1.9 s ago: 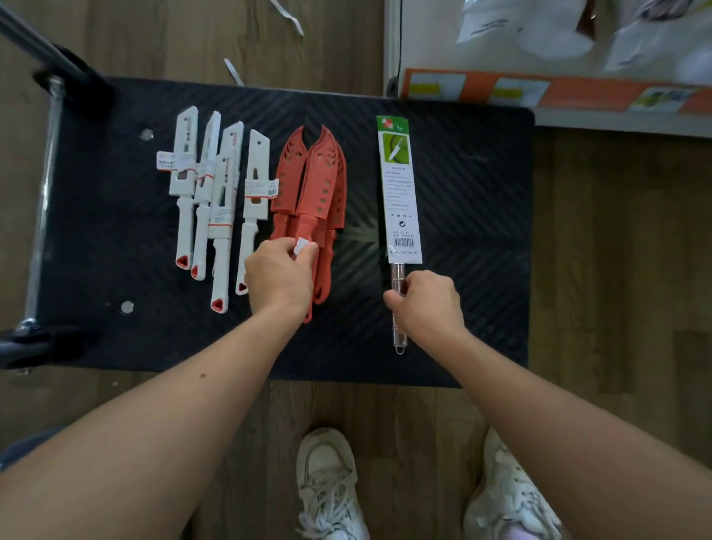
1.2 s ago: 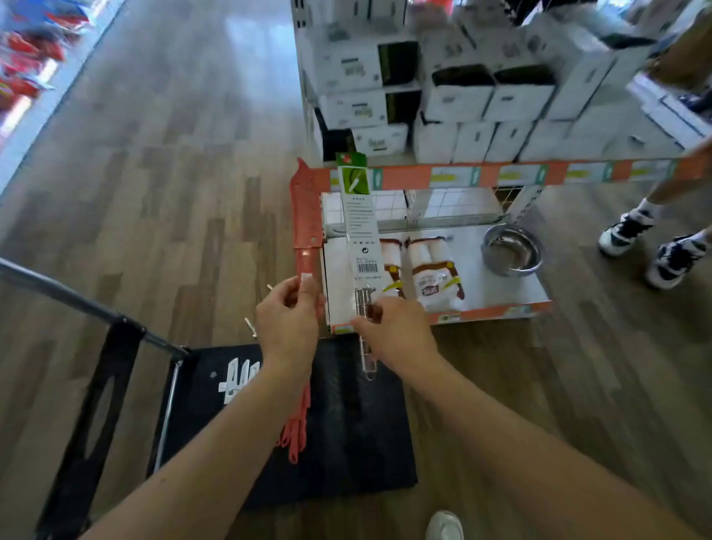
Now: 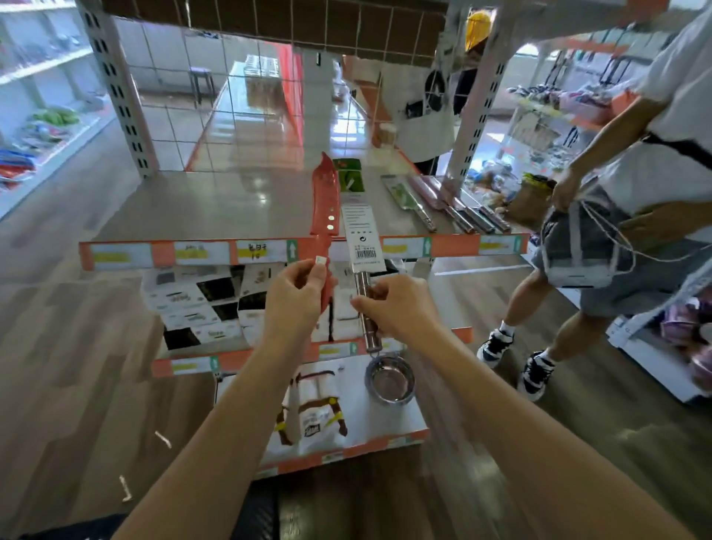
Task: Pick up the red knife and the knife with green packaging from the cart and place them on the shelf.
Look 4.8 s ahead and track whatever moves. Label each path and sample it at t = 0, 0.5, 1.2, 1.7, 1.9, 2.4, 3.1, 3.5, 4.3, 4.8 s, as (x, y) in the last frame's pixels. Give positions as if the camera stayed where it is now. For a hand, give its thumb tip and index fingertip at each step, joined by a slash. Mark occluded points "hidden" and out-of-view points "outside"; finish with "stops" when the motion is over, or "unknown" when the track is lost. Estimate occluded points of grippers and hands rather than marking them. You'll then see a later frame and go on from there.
red sheathed knife: (325, 228) (348, 184) (343, 190) (350, 205) stops
steel knife in green packaging: (363, 247) (387, 200) (396, 196) (397, 199) (397, 203) (394, 206) stops
left hand: (318, 261)/(327, 260) (346, 202)/(353, 202) (345, 199)/(345, 206) (347, 206)/(342, 209) (355, 205)/(346, 210) (350, 204)/(342, 205) (358, 212)/(350, 211) stops
right hand: (354, 295)/(374, 313) (383, 224)/(388, 238) (401, 210)/(405, 212) (398, 212)/(407, 216) (397, 212)/(406, 220) (397, 214)/(407, 221) (399, 216)/(409, 222) (396, 215)/(410, 217) (398, 218)/(413, 217) (395, 210)/(404, 215)

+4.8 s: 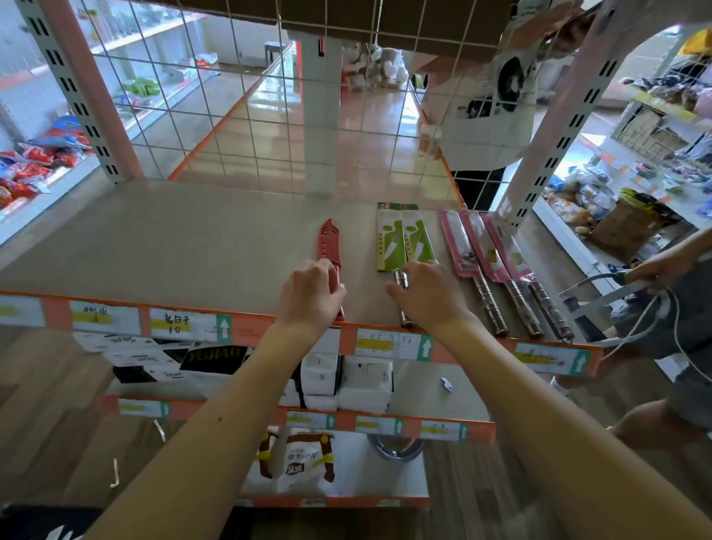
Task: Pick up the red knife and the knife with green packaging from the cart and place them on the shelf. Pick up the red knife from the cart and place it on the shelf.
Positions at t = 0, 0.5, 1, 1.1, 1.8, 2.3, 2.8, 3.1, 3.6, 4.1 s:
red sheathed knife: (329, 262) (313, 259) stops
left hand: (338, 278)/(332, 276) (285, 303)/(279, 288) (52, 478)/(76, 443) (8, 516)/(39, 477) outside outside outside outside outside outside
right hand: (389, 279)/(404, 287) (336, 300)/(347, 280) (102, 523)/(143, 488) outside/(112, 535) outside outside outside outside outside outside

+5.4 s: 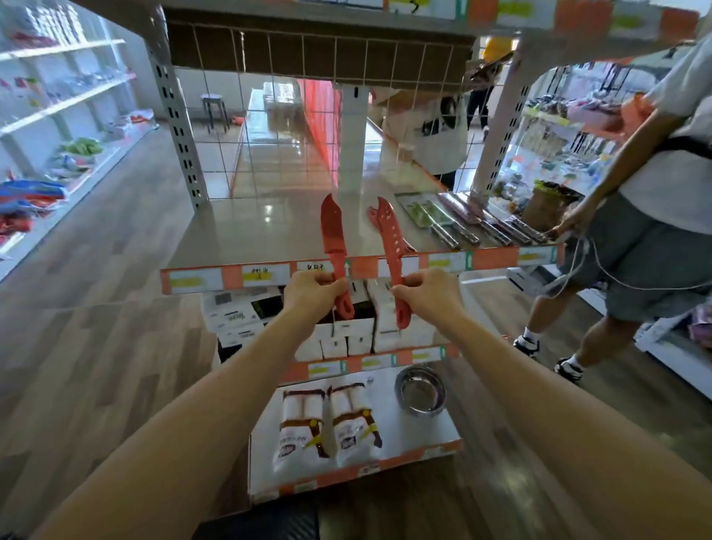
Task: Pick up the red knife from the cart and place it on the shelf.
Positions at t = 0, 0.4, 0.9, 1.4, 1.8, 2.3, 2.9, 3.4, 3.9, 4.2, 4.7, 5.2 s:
red sheathed knife: (336, 253) (347, 220) (348, 227) (348, 232) (357, 231) (363, 231) stops
red sheathed knife: (393, 256) (388, 228) (384, 219) (385, 222) (389, 218) (395, 220) (399, 225) stops
left hand: (345, 280)/(350, 291) (361, 234)/(354, 241) (354, 238)/(355, 245) (362, 240)/(350, 242) (371, 239)/(360, 244) (378, 238)/(365, 236) (380, 242)/(369, 242) (396, 244)/(388, 233) (399, 242)/(399, 239) (396, 239)/(390, 231) (363, 254)/(353, 242) (268, 465)/(256, 452)
right hand: (395, 286)/(392, 293) (395, 243)/(398, 249) (383, 233)/(389, 238) (375, 232)/(384, 238) (378, 233)/(390, 235) (384, 233)/(395, 238) (386, 236)/(399, 243) (401, 237)/(407, 237) (404, 239)/(408, 240) (406, 236)/(408, 234) (400, 260)/(398, 252) (355, 442)/(354, 443)

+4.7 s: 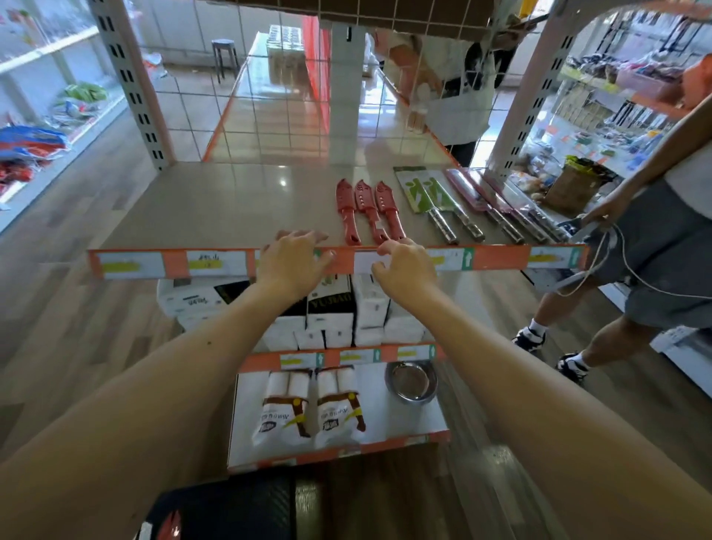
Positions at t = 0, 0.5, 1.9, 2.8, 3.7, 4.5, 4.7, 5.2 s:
red sheathed knife: hidden outside outside outside (97, 539) (224, 379) (281, 278) (328, 209)
red sheathed knife: hidden outside outside outside outside (282, 392) (324, 290) (358, 217)
left hand: (332, 246)/(324, 228) (176, 509)/(173, 483) outside outside outside (237, 439)/(224, 414) (289, 320)/(276, 309) (340, 228)/(323, 227)
right hand: (378, 256)/(379, 244) (290, 483)/(293, 478) outside outside outside (254, 455)/(279, 452) (310, 334)/(330, 336) (353, 235)/(362, 246)

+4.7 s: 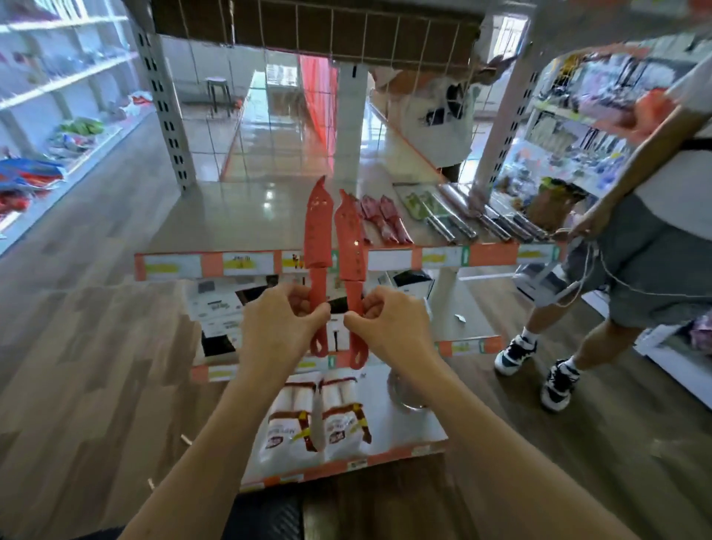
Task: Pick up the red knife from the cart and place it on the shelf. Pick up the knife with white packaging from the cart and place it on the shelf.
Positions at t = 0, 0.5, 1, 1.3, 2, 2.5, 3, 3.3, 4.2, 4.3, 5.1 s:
red sheathed knife: (318, 263) (342, 217) (328, 211) (318, 213) (320, 218) stops
red sheathed knife: (353, 274) (369, 222) (357, 206) (347, 207) (338, 219) stops
left hand: (327, 296)/(314, 289) (357, 228)/(341, 229) (341, 223)/(330, 225) (328, 223)/(320, 228) (330, 226)/(318, 234) (329, 224)/(320, 221) (331, 233)/(327, 228) (330, 233)/(327, 228) (324, 245)/(317, 233) (325, 266)/(317, 254) outside
right hand: (346, 308)/(360, 311) (368, 235)/(375, 245) (358, 213)/(363, 225) (349, 212)/(352, 225) (343, 224)/(343, 232) (338, 221)/(341, 216) (337, 237)/(334, 231) (335, 231)/(334, 233) (353, 251)/(350, 241) (359, 273)/(355, 262) outside

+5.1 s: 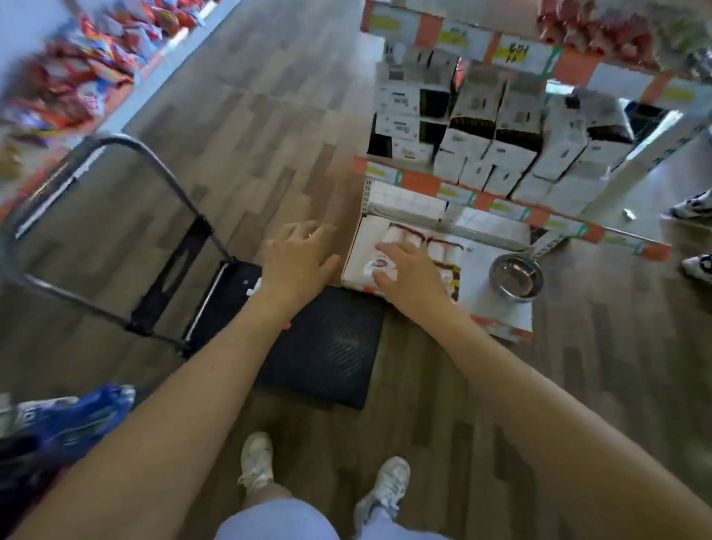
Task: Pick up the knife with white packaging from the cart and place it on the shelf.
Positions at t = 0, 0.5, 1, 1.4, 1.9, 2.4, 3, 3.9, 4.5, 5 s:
white sheathed knife with label: hidden hidden (260, 320) (260, 320) (261, 319) (271, 277) (267, 132) (495, 15) outside outside
white sheathed knife with label: hidden hidden (273, 315) (273, 315) (274, 317) (293, 285) (305, 153) (562, 25) outside outside
left hand: (334, 252)/(328, 226) (251, 298)/(251, 274) (255, 326)/(250, 313) (259, 337)/(251, 326) (257, 335)/(250, 335) (268, 294)/(263, 293) (259, 170)/(260, 181) (498, 75)/(476, 89) outside/(479, 6) outside/(466, 14)
right hand: (374, 267)/(375, 240) (279, 302)/(289, 288) (273, 327)/(278, 327) (264, 329)/(275, 327) (267, 331)/(271, 333) (282, 302)/(291, 301) (283, 187)/(300, 184) (534, 81)/(542, 82) (533, 12)/(538, 8) (502, 1)/(499, 15)

